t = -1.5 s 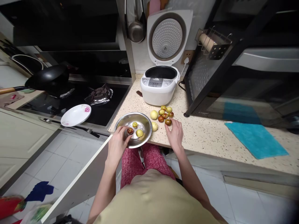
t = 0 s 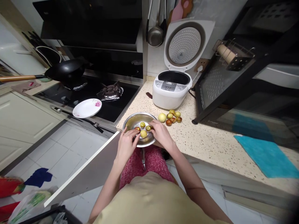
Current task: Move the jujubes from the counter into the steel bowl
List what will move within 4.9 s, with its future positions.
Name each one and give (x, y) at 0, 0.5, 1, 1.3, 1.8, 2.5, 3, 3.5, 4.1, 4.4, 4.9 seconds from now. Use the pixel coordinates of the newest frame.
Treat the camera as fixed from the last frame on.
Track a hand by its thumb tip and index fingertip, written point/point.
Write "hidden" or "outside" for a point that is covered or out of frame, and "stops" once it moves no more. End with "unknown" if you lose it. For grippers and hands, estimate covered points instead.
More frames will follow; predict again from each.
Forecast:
dark red jujube: (169, 123) (169, 123) (168, 125) (168, 127) (159, 131) (136, 132) (138, 134) (138, 134) hidden hidden hidden
red and yellow jujube: (173, 120) (173, 120) (173, 120) (173, 120) (173, 120) (173, 120) (173, 120) (173, 120) (172, 120) (171, 123) (168, 123)
left hand: (140, 134)/(142, 133) (142, 136)/(145, 133) (144, 137)/(147, 134) (146, 138)/(149, 135) (151, 139)/(152, 130) (138, 136)/(137, 131) (137, 137)/(138, 132) (140, 136)/(138, 131) (146, 142)/(146, 138) (147, 142)/(147, 139) (143, 139)/(142, 136)
right hand: (153, 128)/(147, 126) (172, 127)/(169, 119) (168, 127)/(166, 123) (168, 129)/(167, 125) (161, 135)/(157, 130) (152, 139)/(150, 134) (154, 141)/(150, 140) (172, 130)/(169, 126) (173, 122)/(172, 117) (171, 124)/(169, 121) (166, 125)/(165, 121)

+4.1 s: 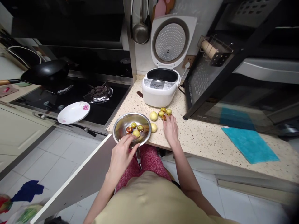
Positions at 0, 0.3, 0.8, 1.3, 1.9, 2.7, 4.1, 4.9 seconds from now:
red and yellow jujube: (164, 118) (162, 121) (158, 122) (142, 131) stops
green jujube with red patch: (161, 114) (161, 114) (161, 114) (161, 114) (161, 114) hidden (135, 132) (127, 124)
left hand: (137, 143)/(137, 139) (138, 143)/(139, 140) (134, 140)/(134, 137) (132, 140)/(132, 137) (133, 140)/(133, 137) (136, 141)/(136, 138) (136, 135)/(133, 130) (125, 126)/(128, 124)
right hand: (165, 120)/(163, 115) (162, 122)/(160, 119) (157, 124)/(156, 120) (145, 132)/(139, 131) (151, 123)/(148, 122) (166, 122)/(159, 116) (142, 139)/(137, 132) (153, 136)/(148, 132)

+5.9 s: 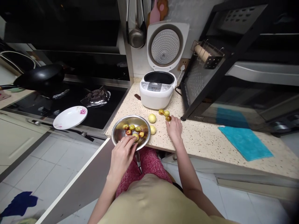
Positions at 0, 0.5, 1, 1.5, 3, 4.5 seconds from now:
brown and yellow jujube: (168, 118) (168, 119) (143, 126) (141, 128) stops
olive-yellow speckled jujube: (161, 112) (161, 112) (161, 112) (161, 112) (164, 112) (138, 125)
left hand: (136, 143)/(138, 139) (137, 145)/(139, 141) (124, 141)/(125, 136) (125, 141)/(127, 137) (159, 113)/(165, 112) (137, 126)/(140, 125)
right hand: (168, 121)/(171, 116) (167, 121)/(168, 118) (145, 128)/(142, 123) (142, 130)/(140, 127) (169, 134)/(163, 131) (169, 134)/(164, 131)

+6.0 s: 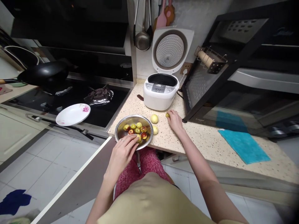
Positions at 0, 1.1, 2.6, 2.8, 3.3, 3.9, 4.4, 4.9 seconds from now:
oval yellow-green jujube: (168, 115) (135, 139) (128, 133) (130, 135) stops
large pale yellow fruit: (155, 130) (155, 130) (155, 129) (154, 129) (154, 128) (139, 133) stops
left hand: (137, 145)/(141, 138) (140, 142)/(136, 135) (127, 136)/(124, 126) (128, 136)/(121, 124) (134, 138)/(127, 127) (140, 142)/(135, 127) (141, 143)/(141, 128) (143, 144)/(143, 129)
right hand: (170, 117)/(165, 114) (141, 143)/(137, 138) (155, 134)/(153, 126) (154, 134)/(152, 125) (154, 132)/(154, 124) (140, 136)/(134, 128) (152, 124)/(149, 120) (157, 123)/(151, 115)

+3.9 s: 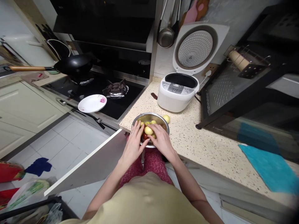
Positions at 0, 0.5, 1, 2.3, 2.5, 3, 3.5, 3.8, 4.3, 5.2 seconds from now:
steel bowl: (150, 129) (150, 130) (150, 130) (150, 130) (150, 130) (152, 130) (152, 130) (155, 130) (178, 130) (184, 126)
large pale yellow fruit: (149, 130) (151, 130) (151, 130) (151, 130) (151, 130) (151, 130) (151, 130) (151, 130) (151, 130) (171, 125)
large pale yellow fruit: (166, 119) (166, 119) hidden (156, 124) (156, 123) (158, 123) (158, 123) (158, 123) (158, 123) (173, 119)
left hand: (148, 139)/(146, 123) (150, 141)/(152, 126) (152, 142)/(154, 127) (151, 141)/(153, 128) (150, 141)/(153, 128) (140, 132)/(140, 121) (143, 131)/(140, 119) (150, 135)/(145, 120) (170, 135)/(165, 117) (179, 129)/(172, 114)
right hand: (150, 134)/(145, 125) (163, 123)/(161, 119) (168, 124)/(163, 115) (157, 129)/(153, 118) (158, 130)/(155, 119) (164, 142)/(161, 134) (165, 143)/(162, 135) (172, 141)/(172, 136) (189, 136)/(191, 145) (198, 121)/(200, 129)

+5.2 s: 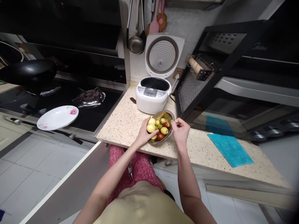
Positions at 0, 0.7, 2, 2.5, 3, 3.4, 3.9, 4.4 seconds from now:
steel bowl: (161, 127) (163, 124) (173, 125) (185, 135) (152, 141) (128, 138) (130, 139) (132, 138)
large pale yellow fruit: (151, 128) (147, 126) hidden (146, 122) stops
left hand: (158, 131)/(151, 117) (153, 126)/(146, 116) (161, 136)/(161, 122) (159, 143)/(156, 126) (138, 164)/(142, 144) (118, 158)/(115, 139) (121, 159)/(113, 140) (119, 154)/(113, 141)
right hand: (172, 121)/(175, 128) (173, 117)/(175, 122) (180, 119)/(182, 125) (201, 133)/(205, 143) (170, 133)/(173, 139) (146, 134)/(151, 141) (149, 136)/(150, 144) (154, 141)/(154, 135)

